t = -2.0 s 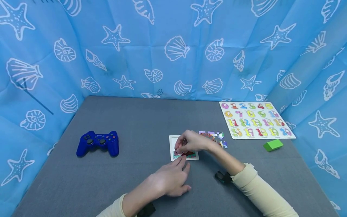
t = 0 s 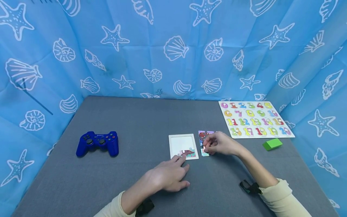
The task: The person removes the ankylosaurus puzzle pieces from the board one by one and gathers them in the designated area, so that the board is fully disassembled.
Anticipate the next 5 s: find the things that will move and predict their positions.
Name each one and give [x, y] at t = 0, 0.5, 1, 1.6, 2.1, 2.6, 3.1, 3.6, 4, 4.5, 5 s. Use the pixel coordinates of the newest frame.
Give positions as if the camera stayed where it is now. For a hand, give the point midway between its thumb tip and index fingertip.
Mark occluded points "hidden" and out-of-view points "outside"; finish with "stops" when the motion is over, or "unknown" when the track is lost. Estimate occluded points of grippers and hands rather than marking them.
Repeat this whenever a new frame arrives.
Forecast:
red and teal edge jigsaw piece: [183, 153] [183, 153] [183, 153] [183, 153] [183, 153] [183, 153] [182, 153] [185, 151] [197, 150] [213, 149] [215, 152]
right hand: [208, 150] [208, 150] [204, 149] [195, 151] [195, 151] [186, 151] [186, 154] [189, 151] [201, 149] [216, 148] [218, 152]

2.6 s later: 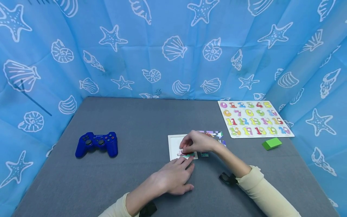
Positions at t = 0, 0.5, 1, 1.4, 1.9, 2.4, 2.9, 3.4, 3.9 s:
red and teal edge jigsaw piece: [182, 153] [181, 153] [184, 151] [196, 150] [212, 149] [215, 152] [214, 152] [214, 153] hidden
right hand: [185, 151] [185, 154] [188, 151] [200, 149] [215, 148] [217, 151] [217, 151] [216, 152] [209, 153]

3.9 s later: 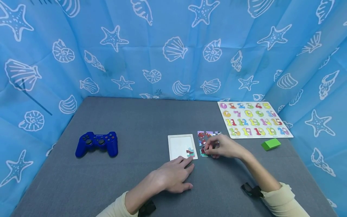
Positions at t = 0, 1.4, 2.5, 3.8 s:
teal corner jigsaw piece with red tail: [190, 153] [190, 152] [212, 150] [224, 152]
right hand: [209, 153] [194, 153] [216, 146] [228, 150]

